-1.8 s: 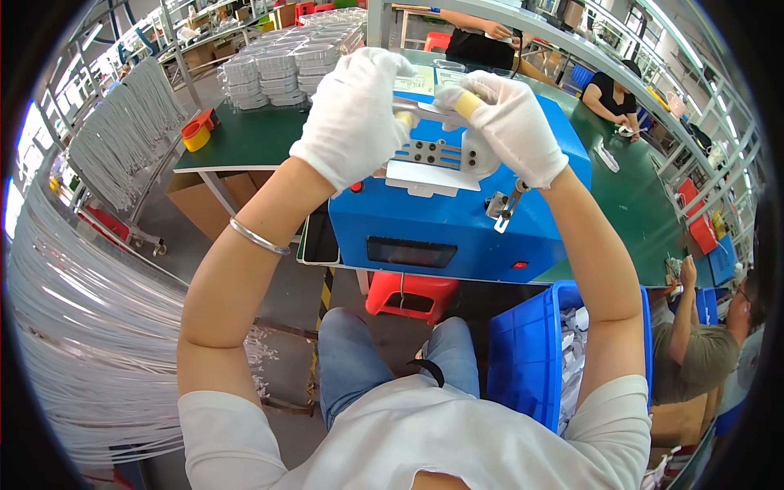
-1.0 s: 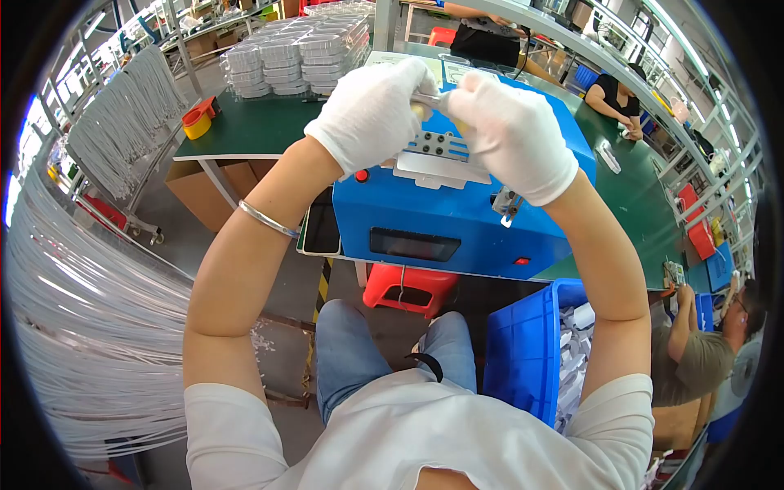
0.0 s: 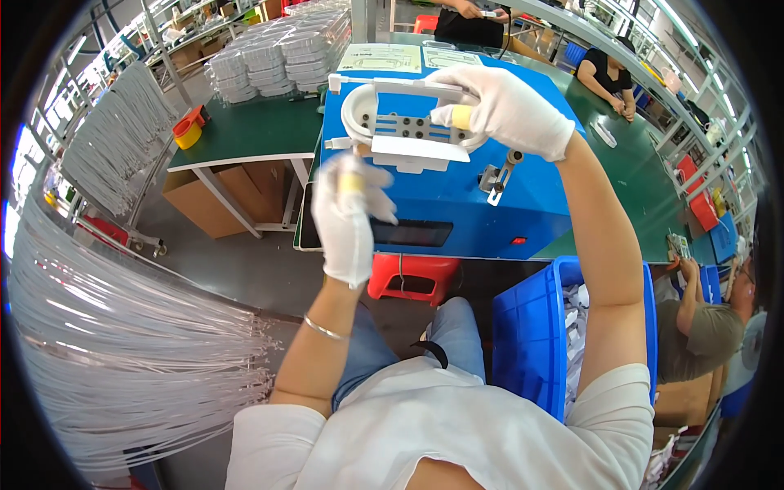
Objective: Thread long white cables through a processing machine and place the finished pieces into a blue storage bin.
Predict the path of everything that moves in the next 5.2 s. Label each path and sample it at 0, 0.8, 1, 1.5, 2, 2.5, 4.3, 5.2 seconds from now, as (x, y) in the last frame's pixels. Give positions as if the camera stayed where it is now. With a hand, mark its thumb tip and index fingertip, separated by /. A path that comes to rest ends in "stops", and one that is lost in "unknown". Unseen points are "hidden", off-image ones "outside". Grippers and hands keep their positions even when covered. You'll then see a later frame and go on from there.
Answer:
coiled white cable with paper sleeve: (410, 122) (617, 193) (620, 233) (620, 233) (620, 233) (620, 233) hidden hidden
white cardboard cable sleeve: hidden hidden hidden (594, 287) (575, 270) (422, 129) (413, 127) (413, 127)
long white cable: hidden hidden hidden hidden hidden hidden (113, 305) (360, 222)
left hand: (364, 164)/(366, 150) (348, 280)/(343, 226) (359, 266)/(351, 227) (412, 265)/(412, 233) (514, 272)/(553, 257) (351, 100)/(358, 64) (44, 214)/(62, 187) (184, 262)/(224, 271)
right hand: (434, 110)/(427, 94) (623, 198)/(618, 203) (599, 277)/(600, 277) (613, 293)/(611, 294) (537, 260)/(531, 241) (497, 114)/(490, 96) (518, 133)/(501, 100) (587, 224)/(582, 209)

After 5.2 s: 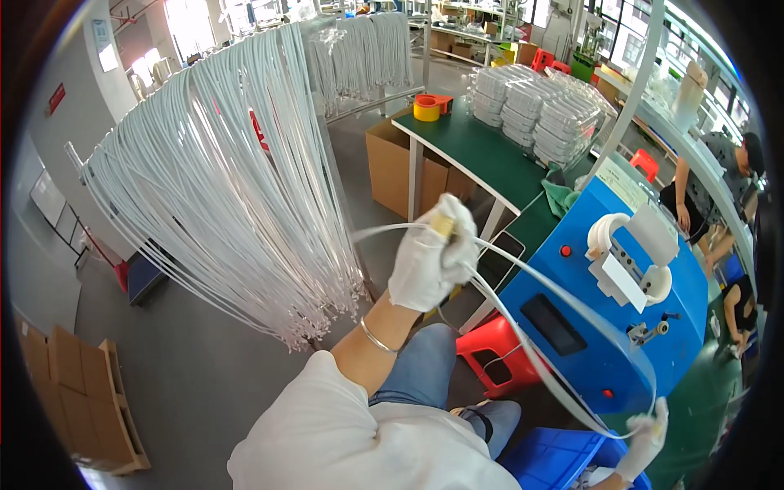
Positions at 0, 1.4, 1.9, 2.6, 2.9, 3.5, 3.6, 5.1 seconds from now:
white cardboard cable sleeve: (633, 263) (633, 263) (633, 263) (633, 263) (633, 263) (633, 263) (633, 263) (615, 259)
long white cable: (545, 288) (576, 399) (576, 390) (609, 433) (617, 423) (668, 348) (666, 332) (629, 252)
left hand: (446, 207)/(463, 239) (579, 231)/(577, 223) (502, 234)/(505, 204) (502, 411)/(511, 406) (473, 397)/(482, 390) (528, 425)/(540, 423) (543, 419)/(558, 415) (627, 221)/(631, 215)
right hand: (655, 411)/(660, 398) (700, 375)/(692, 378) (701, 363)/(697, 365) (674, 380)/(667, 386) (667, 370)/(660, 372) (670, 362)/(660, 369) (668, 357)/(657, 365) (650, 232)/(648, 224)

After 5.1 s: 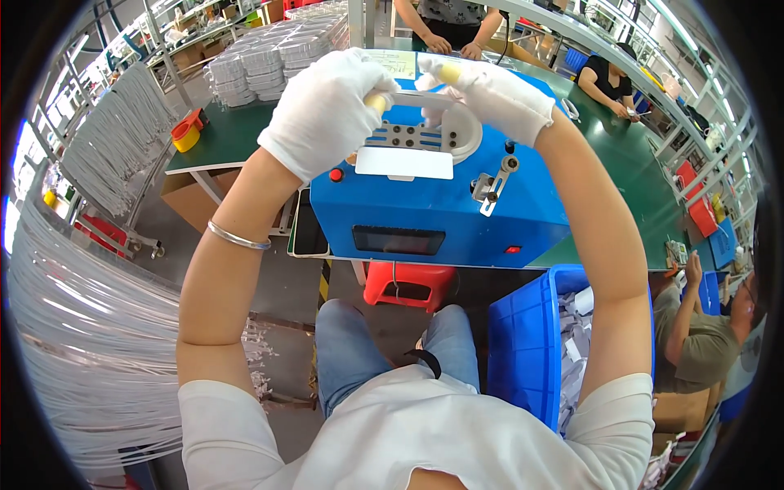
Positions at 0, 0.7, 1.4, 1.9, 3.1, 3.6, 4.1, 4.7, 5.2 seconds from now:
white cardboard cable sleeve: (405, 141) (413, 140) (412, 140) (404, 139) (614, 203) (614, 203) (614, 203) hidden hidden
long white cable: (416, 122) (409, 123) (406, 127) (399, 123) (611, 209) (611, 209) (611, 209) hidden hidden
white cardboard cable sleeve: hidden hidden hidden hidden (592, 308) (599, 276) (544, 227) (425, 129) (400, 133)
left hand: (385, 96)/(388, 86) (383, 103)/(384, 79) (328, 108)/(329, 93) (354, 166)/(386, 158) (374, 271)/(362, 238) (451, 290)/(453, 277) (508, 276)/(479, 253) (357, 98)/(362, 71) (335, 133)/(340, 143)
right hand: (431, 84)/(428, 78) (422, 86)/(410, 72) (433, 77)/(424, 90) (426, 108)/(414, 103) (598, 295)/(599, 298) (619, 293)/(619, 291) (542, 280)/(556, 285) (517, 111)/(509, 85) (476, 118)/(472, 95)

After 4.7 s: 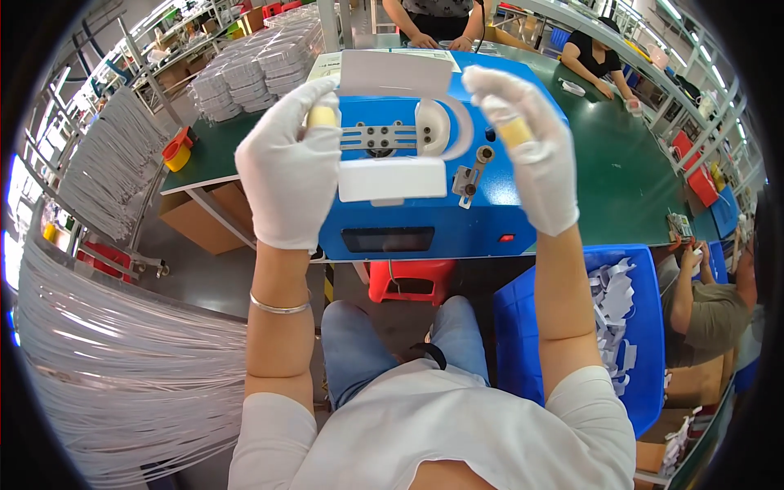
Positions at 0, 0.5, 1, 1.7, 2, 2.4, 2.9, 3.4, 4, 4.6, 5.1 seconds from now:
white cardboard cable sleeve: (396, 135) (376, 139) (387, 141) (380, 137) stops
long white cable: hidden hidden hidden (78, 288) (234, 221) (343, 224) (367, 322) (411, 211) (452, 285) (471, 288) (537, 316)
left hand: (329, 111)/(332, 84) (315, 146)/(323, 153) (390, 185)/(403, 183) (76, 267)/(81, 272) (274, 282)/(304, 273) (419, 315)/(405, 266) (138, 305)/(157, 318) (299, 173)/(311, 177) (323, 149)/(322, 152) (263, 219)/(248, 195) (359, 312)/(370, 287)
right hand: (488, 105)/(480, 78) (451, 115)/(446, 92) (416, 89)/(417, 84) (526, 171)/(516, 114) (395, 161)/(369, 139) (420, 265)/(405, 258) (588, 247)/(573, 235) (526, 244)/(522, 248) (573, 203)/(569, 208) (587, 137)/(583, 141) (602, 172)/(600, 177)

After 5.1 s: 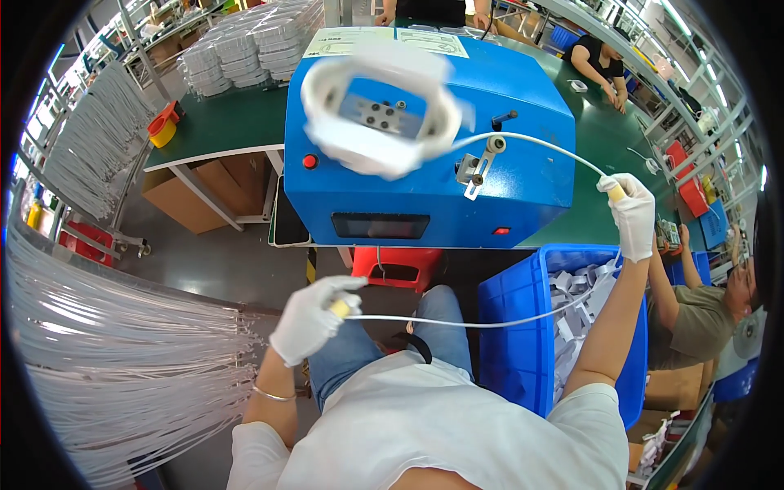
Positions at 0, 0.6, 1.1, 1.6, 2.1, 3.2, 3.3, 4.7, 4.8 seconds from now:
long white cable: (533, 318) (542, 250) (553, 162) (447, 136) (446, 138) (434, 122) (436, 123) (306, 120) (309, 115)
left hand: (347, 306)/(359, 279) (395, 332)/(401, 315) (417, 320)/(426, 307) (396, 286)/(417, 259) (358, 172)/(377, 170) outside outside (264, 176)/(289, 176) (239, 156)/(257, 157)
right hand: (605, 177)/(603, 182) (566, 163)/(561, 173) (564, 167)/(556, 171) (541, 142)/(535, 140) (550, 100)/(550, 99) (482, 78)/(479, 94) (486, 83)/(485, 97) (547, 191)/(531, 205) (535, 207)/(523, 222)

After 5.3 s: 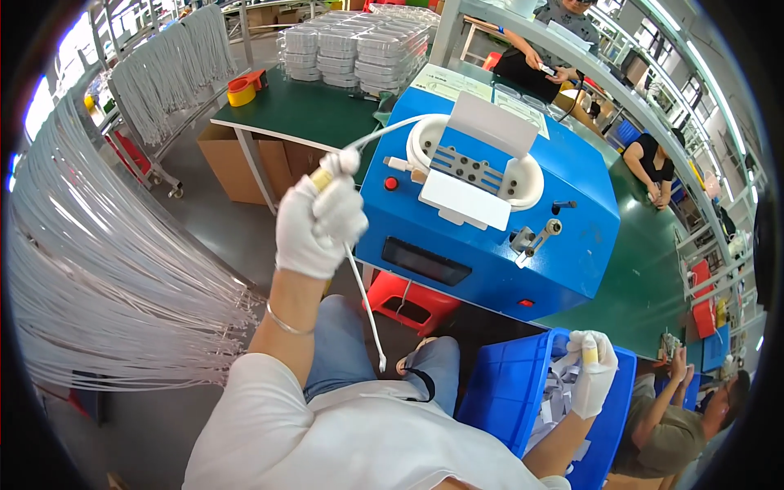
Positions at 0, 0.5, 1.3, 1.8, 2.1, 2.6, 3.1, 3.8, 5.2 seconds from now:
white cardboard cable sleeve: (473, 175) (473, 175) (473, 175) (473, 175) (478, 173) (474, 178) (477, 180) (480, 180) (619, 273)
long white cable: (423, 143) (487, 201) (493, 191) (484, 163) (477, 158) (476, 163) (480, 163) (485, 163) (625, 285)
left hand: (330, 162)/(347, 168) (482, 292)/(491, 288) (425, 98)/(438, 103) (475, 107)/(491, 109) (420, 99)/(438, 105) (468, 136)/(479, 120) (469, 128)/(480, 107) (468, 130)/(467, 120) (380, 292)/(382, 251)
right hand: (588, 333)/(573, 337) (550, 295)/(537, 300) (600, 205)/(597, 207) (553, 99)/(552, 84) (527, 170)/(521, 149) (511, 153)/(512, 137) (510, 141)/(500, 131) (497, 126)/(502, 135) (633, 289)/(626, 288)

